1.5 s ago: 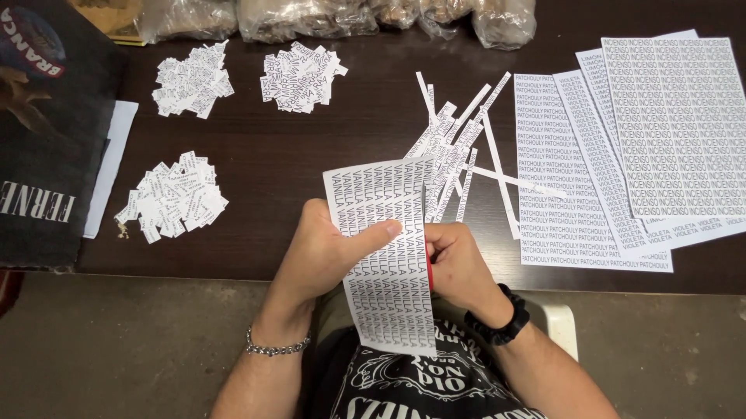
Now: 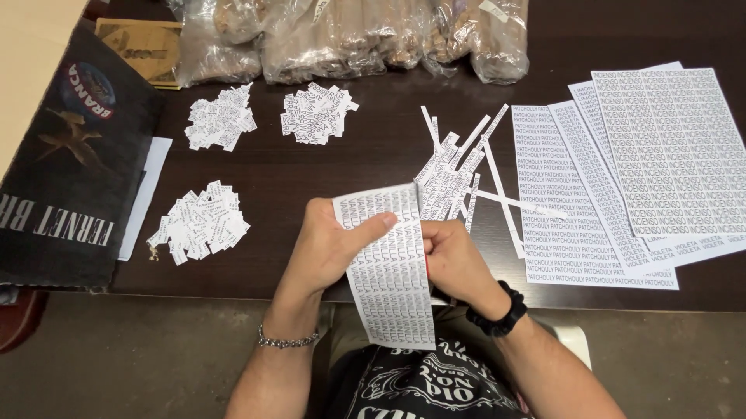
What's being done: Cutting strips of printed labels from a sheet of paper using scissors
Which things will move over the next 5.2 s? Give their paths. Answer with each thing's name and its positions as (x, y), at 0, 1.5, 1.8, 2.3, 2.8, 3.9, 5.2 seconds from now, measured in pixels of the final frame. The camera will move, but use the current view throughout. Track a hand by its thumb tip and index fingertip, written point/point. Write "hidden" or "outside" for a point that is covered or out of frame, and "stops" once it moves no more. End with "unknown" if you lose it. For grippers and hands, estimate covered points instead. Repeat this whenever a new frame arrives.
VAINILLA label sheet: (388, 268) (337, 149) (336, 149) (337, 147) (357, 153) (376, 171) (388, 203)
red-handled scissors: (424, 249) (417, 273) (418, 272) (421, 270) (423, 267) (431, 266) (436, 269)
left hand: (382, 221)/(377, 228) (360, 201)/(357, 207) (363, 202)/(359, 209) (365, 201)/(362, 208) (373, 206)/(370, 209) (392, 218)/(388, 226) (399, 248)/(396, 252)
right hand: (383, 253)/(388, 247) (392, 304)/(387, 287) (392, 304)/(388, 289) (393, 297)/(395, 294) (392, 291)/(396, 294) (400, 284)/(403, 289) (409, 281)/(409, 266)

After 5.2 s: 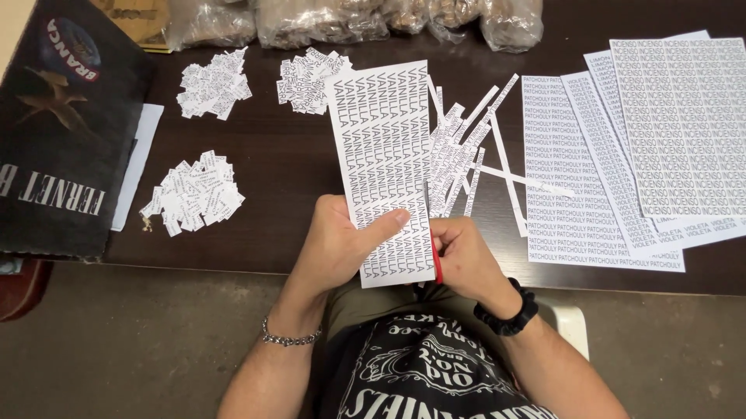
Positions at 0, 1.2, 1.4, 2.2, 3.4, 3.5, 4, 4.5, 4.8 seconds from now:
VAINILLA label sheet: (386, 177) (391, 197) (398, 211) (393, 224) (394, 240) (395, 241) (391, 257) (394, 272) (393, 274)
red-handled scissors: (435, 247) (437, 248) (440, 248) (437, 254) (428, 217) (428, 217) (429, 239) (430, 235) (430, 227)
left hand: (396, 224)/(394, 229) (388, 196)/(385, 210) (402, 203)/(397, 216) (402, 202)/(397, 211) (390, 204)/(387, 213) (392, 203)/(390, 212) (393, 216)/(388, 224) stops
right hand: (407, 259)/(408, 243) (397, 260)/(400, 247) (396, 258)/(399, 244) (397, 264)/(398, 248) (399, 259)/(401, 245) (398, 260)/(402, 247) (399, 257)/(405, 248) (397, 252)/(403, 244) (393, 246)/(404, 240)

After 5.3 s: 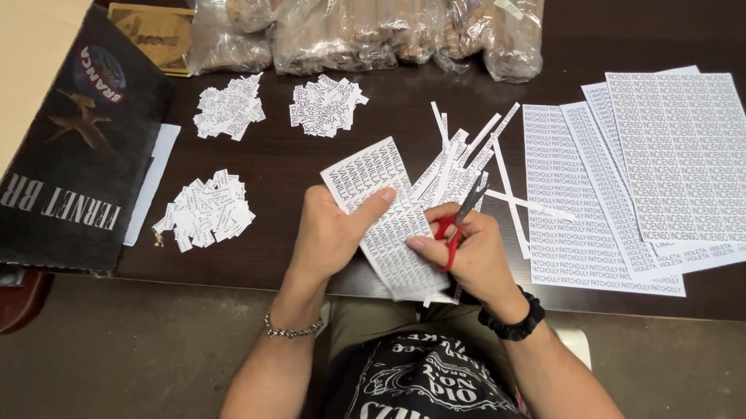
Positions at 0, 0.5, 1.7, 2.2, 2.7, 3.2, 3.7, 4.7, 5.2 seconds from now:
VAINILLA label sheet: (388, 221) (330, 138) (364, 129) (378, 143) (391, 157) (397, 163) (403, 176) (404, 220) (402, 216)
red-handled scissors: (457, 221) (449, 245) (427, 264) (431, 263) (437, 262) (438, 264) (440, 263) (440, 245) (439, 268)
left hand: (391, 198)/(380, 213) (381, 196)/(375, 202) (385, 204)/(382, 204) (395, 212)/(393, 213) (401, 221)/(400, 220) (410, 227)/(408, 225) (413, 236)/(413, 234) (412, 212)/(373, 237) (420, 226)/(418, 234)
right hand: (413, 240)/(422, 220) (412, 271)/(413, 243) (394, 289)/(398, 288) (400, 285)/(401, 285) (403, 281)/(406, 283) (402, 279)/(405, 284) (406, 279)/(408, 275) (401, 287)/(427, 292) (403, 287)/(407, 275)

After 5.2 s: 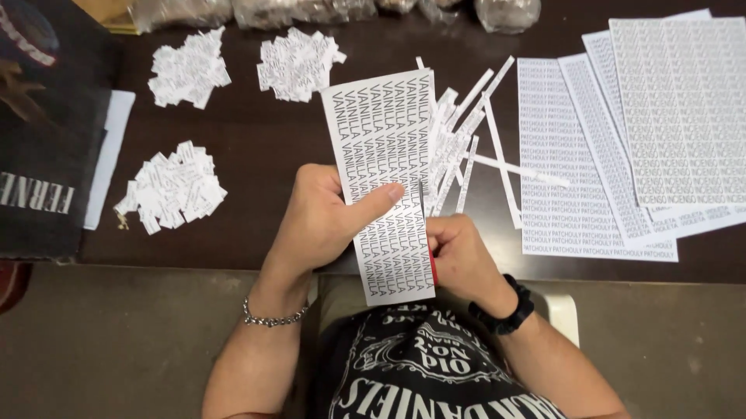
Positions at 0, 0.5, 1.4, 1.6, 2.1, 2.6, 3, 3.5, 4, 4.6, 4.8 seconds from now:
VAINILLA label sheet: (386, 190) (383, 203) (382, 224) (388, 237) (390, 249) (384, 249) (393, 261) (389, 258) (380, 209) (295, 87) (328, 102)
red-handled scissors: (429, 242) (428, 240) (424, 249) (428, 248) (428, 243) (423, 237) (428, 235) (424, 222) (452, 186) (416, 255) (414, 253)
left hand: (406, 200)/(404, 209) (405, 203)/(403, 209) (386, 183)/(382, 198) (385, 187)/(383, 202) (394, 202)/(392, 215) (388, 189)/(381, 202) (390, 188)/(383, 208) (389, 196)/(390, 208) (384, 161)/(377, 177) (345, 154)/(347, 149) (366, 167)/(363, 167)
right hand: (390, 264)/(395, 250) (390, 260)/(398, 250) (382, 265)/(392, 259) (386, 262)/(398, 257) (384, 260)/(393, 250) (388, 261)/(396, 255) (387, 255)/(396, 250) (382, 243)/(400, 244) (401, 207)/(413, 180) (392, 287)/(387, 263) (387, 286)/(384, 264)

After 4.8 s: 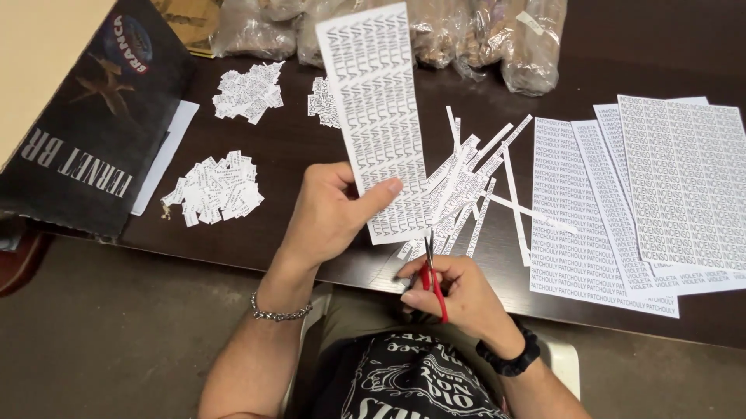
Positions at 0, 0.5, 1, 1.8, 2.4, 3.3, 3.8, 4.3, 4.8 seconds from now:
VAINILLA label sheet: (377, 126) (391, 136) (393, 135) (411, 147) (413, 149) (428, 171) (429, 181) (426, 190) (431, 201)
red-handled scissors: (429, 272) (432, 272) (433, 269) (442, 266) (444, 264) (454, 260) stops
left hand: (400, 183)/(396, 184) (399, 198)/(395, 201) (399, 197)/(395, 200) (415, 203)/(411, 208) (417, 208)/(413, 209) (434, 221)/(430, 223) (438, 227)/(434, 230) (439, 199)/(434, 204) (424, 212)/(419, 221)
right hand: (401, 299)/(399, 280) (403, 298)/(400, 279) (403, 294)/(401, 281) (404, 286)/(407, 286) (409, 282)/(413, 289) (416, 275)/(416, 277) (415, 278)/(418, 273) (415, 282)/(417, 272) (417, 280)/(421, 266)

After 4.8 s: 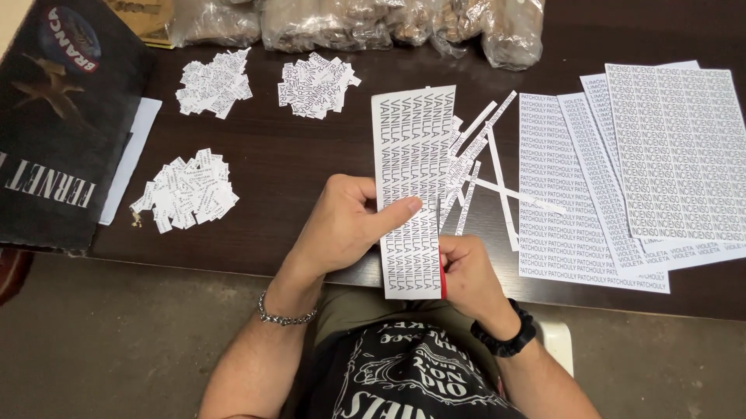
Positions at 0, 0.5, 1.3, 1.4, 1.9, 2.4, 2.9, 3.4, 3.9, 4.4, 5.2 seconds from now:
VAINILLA label sheet: (411, 193) (415, 207) (417, 224) (416, 224) (416, 236) (416, 248) (415, 258) (413, 260) (412, 269) (407, 240) (363, 139)
red-handled scissors: (442, 256) (445, 251) (445, 223) (444, 223) (447, 250) (447, 248) (445, 254) (443, 253) (444, 247) (451, 208) (487, 219)
left hand: (405, 205)/(401, 214) (408, 215)/(406, 225) (421, 200)/(416, 211) (420, 199)/(414, 211) (412, 207)/(407, 217) (412, 218)/(409, 227) (424, 193)/(417, 206) (421, 199)/(417, 210) (414, 208)/(411, 220) (417, 188)/(414, 201) (369, 159)/(370, 171)
right hand: (402, 276)/(406, 259) (401, 269)/(412, 265) (408, 276)/(420, 269) (408, 274)/(419, 267) (403, 266)/(412, 257) (408, 265)/(412, 254) (407, 271)/(411, 258) (407, 269)/(413, 259) (407, 262)/(414, 255) (417, 212)/(438, 231) (445, 237)/(445, 221)

